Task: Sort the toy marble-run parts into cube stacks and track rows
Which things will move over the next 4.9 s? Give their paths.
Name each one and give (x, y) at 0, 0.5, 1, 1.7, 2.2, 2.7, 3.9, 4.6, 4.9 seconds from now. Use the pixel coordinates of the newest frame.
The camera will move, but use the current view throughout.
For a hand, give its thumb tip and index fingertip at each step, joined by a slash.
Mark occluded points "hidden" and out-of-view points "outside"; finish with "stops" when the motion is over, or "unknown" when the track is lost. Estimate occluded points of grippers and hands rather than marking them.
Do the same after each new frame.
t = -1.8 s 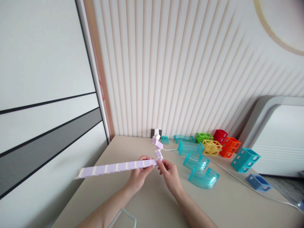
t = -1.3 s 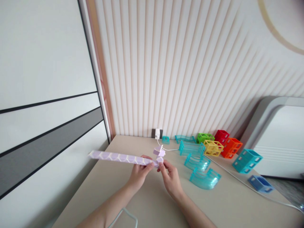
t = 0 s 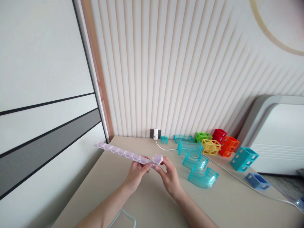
purple and white snake puzzle: (134, 156) (141, 157) (133, 155) (139, 154) (127, 157) (120, 159) (124, 162) (125, 159) (126, 159)
left hand: (151, 163)/(149, 162) (147, 159)/(147, 160) (148, 162)/(146, 158) (152, 167)/(150, 162) (152, 163)/(147, 161) (146, 158)/(142, 156) (146, 159)/(144, 160) (143, 157)/(143, 156) (146, 160)/(144, 158)
right hand: (155, 166)/(154, 164) (156, 170)/(152, 162) (155, 166)/(152, 177) (151, 173)/(149, 169) (156, 165)/(154, 160) (155, 165)/(156, 154) (154, 166)/(155, 161) (166, 157)/(149, 159) (157, 164)/(152, 167)

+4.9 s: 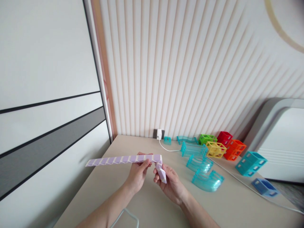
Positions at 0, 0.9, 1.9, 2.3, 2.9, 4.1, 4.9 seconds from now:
purple and white snake puzzle: (130, 159) (134, 158) (136, 154) (129, 151) (124, 152) (126, 153) (124, 154)
left hand: (150, 160)/(148, 159) (152, 160)/(148, 163) (154, 165)/(148, 156) (155, 167)/(148, 158) (150, 160)/(143, 155) stops
right hand: (162, 165)/(156, 168) (163, 164)/(163, 158) (160, 170)/(158, 160) (162, 172)/(158, 166) (161, 166)/(154, 169) (163, 165)/(162, 153) (167, 160)/(164, 159)

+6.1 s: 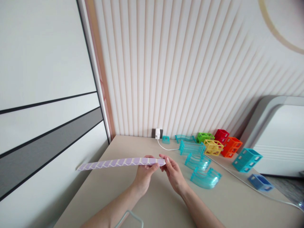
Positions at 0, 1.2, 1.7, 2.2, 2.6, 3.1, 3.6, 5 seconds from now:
purple and white snake puzzle: (123, 162) (122, 163) (121, 165) (160, 165) (212, 212) (234, 216) (235, 206) (233, 200)
left hand: (159, 164)/(154, 160) (157, 163)/(153, 162) (158, 165)/(154, 161) (137, 159)/(138, 154) (156, 195)/(156, 184) (168, 199)/(173, 194) (173, 198)/(177, 192) (157, 191)/(160, 165)
right hand: (166, 158)/(159, 157) (165, 161)/(166, 161) (162, 166)/(161, 161) (204, 173)/(200, 168) (262, 219)/(254, 208) (281, 219)/(271, 208) (281, 214)/(273, 201) (155, 177)/(157, 161)

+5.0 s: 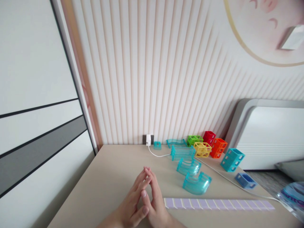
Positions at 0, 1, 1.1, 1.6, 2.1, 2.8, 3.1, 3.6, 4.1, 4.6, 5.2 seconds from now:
curved teal track piece: (197, 181) (197, 181) (197, 181) (197, 181) (197, 181) (197, 181) (197, 181) (193, 181) (187, 179) (135, 171) (122, 160)
curved teal track piece: (197, 186) (197, 186) (197, 186) (197, 186) (197, 186) (197, 186) (197, 186) (193, 186) (186, 184) (133, 176) (136, 159)
curved teal track piece: (196, 190) (196, 190) (196, 190) (196, 190) (196, 190) (196, 190) (196, 190) (192, 189) (186, 187) (133, 178) (138, 160)
left hand: (146, 208)/(149, 177) (146, 195)/(149, 176) (145, 193)/(149, 176) (143, 189)/(150, 178) (145, 191)/(149, 178) (145, 188)/(150, 178) (146, 189)/(151, 177) (146, 189)/(150, 176) (145, 190)/(148, 173) (135, 178)/(137, 161) (122, 164)/(123, 159)
right hand: (144, 191)/(147, 172) (147, 187)/(143, 172) (149, 186)/(143, 172) (149, 186)/(142, 178) (150, 190)/(143, 184) (199, 194)/(192, 173) (198, 193)/(186, 167) (195, 192)/(182, 167) (190, 190)/(174, 171) (138, 178)/(128, 165) (138, 165)/(134, 150)

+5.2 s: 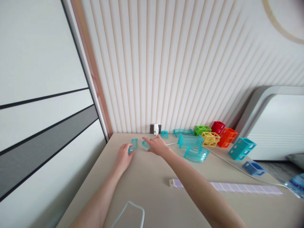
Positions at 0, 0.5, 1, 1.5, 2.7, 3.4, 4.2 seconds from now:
curved teal track piece: (133, 146) (128, 146) (129, 146) (121, 140) stops
curved teal track piece: (147, 144) (137, 157) (134, 165) stops
curved teal track piece: (197, 151) (197, 151) (197, 151) (193, 152) (145, 148) (134, 140) (129, 146)
curved teal track piece: (196, 155) (196, 155) (196, 155) (193, 155) (144, 152) (140, 150) (140, 150)
curved teal track piece: (195, 159) (195, 159) (195, 159) (194, 159) (168, 160) stops
left hand: (132, 150)/(133, 145) (128, 150)/(128, 146) (128, 150)/(128, 146) (138, 153)/(139, 149) (145, 154)/(145, 144) (131, 145)/(129, 140) (120, 146)/(115, 144)
right hand: (148, 151)/(143, 138) (134, 166)/(133, 146) (152, 161)/(152, 149) (194, 157)/(194, 149) (145, 157)/(145, 149) (164, 145)/(159, 139) (189, 150)/(186, 145)

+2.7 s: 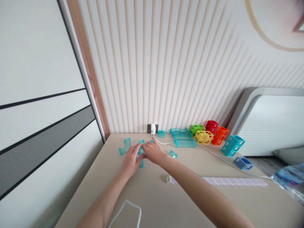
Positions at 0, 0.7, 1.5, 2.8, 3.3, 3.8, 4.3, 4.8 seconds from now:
curved teal track piece: (142, 147) (132, 139) (126, 146) stops
straight teal track piece: (184, 139) (184, 139) (183, 142) (133, 136) stops
straight teal track piece: (186, 144) (186, 144) (183, 147) (140, 147) (142, 154) stops
left hand: (142, 153)/(142, 144) (129, 145)/(126, 139) (118, 146)/(113, 144) (124, 144)/(125, 142) (124, 147)/(126, 144) stops
right hand: (143, 156)/(143, 148) (161, 144)/(156, 138) (185, 148)/(182, 144) (135, 141)/(134, 134) (147, 156)/(145, 149) (179, 138)/(177, 130) (181, 137)/(179, 135) (186, 137)/(179, 134)

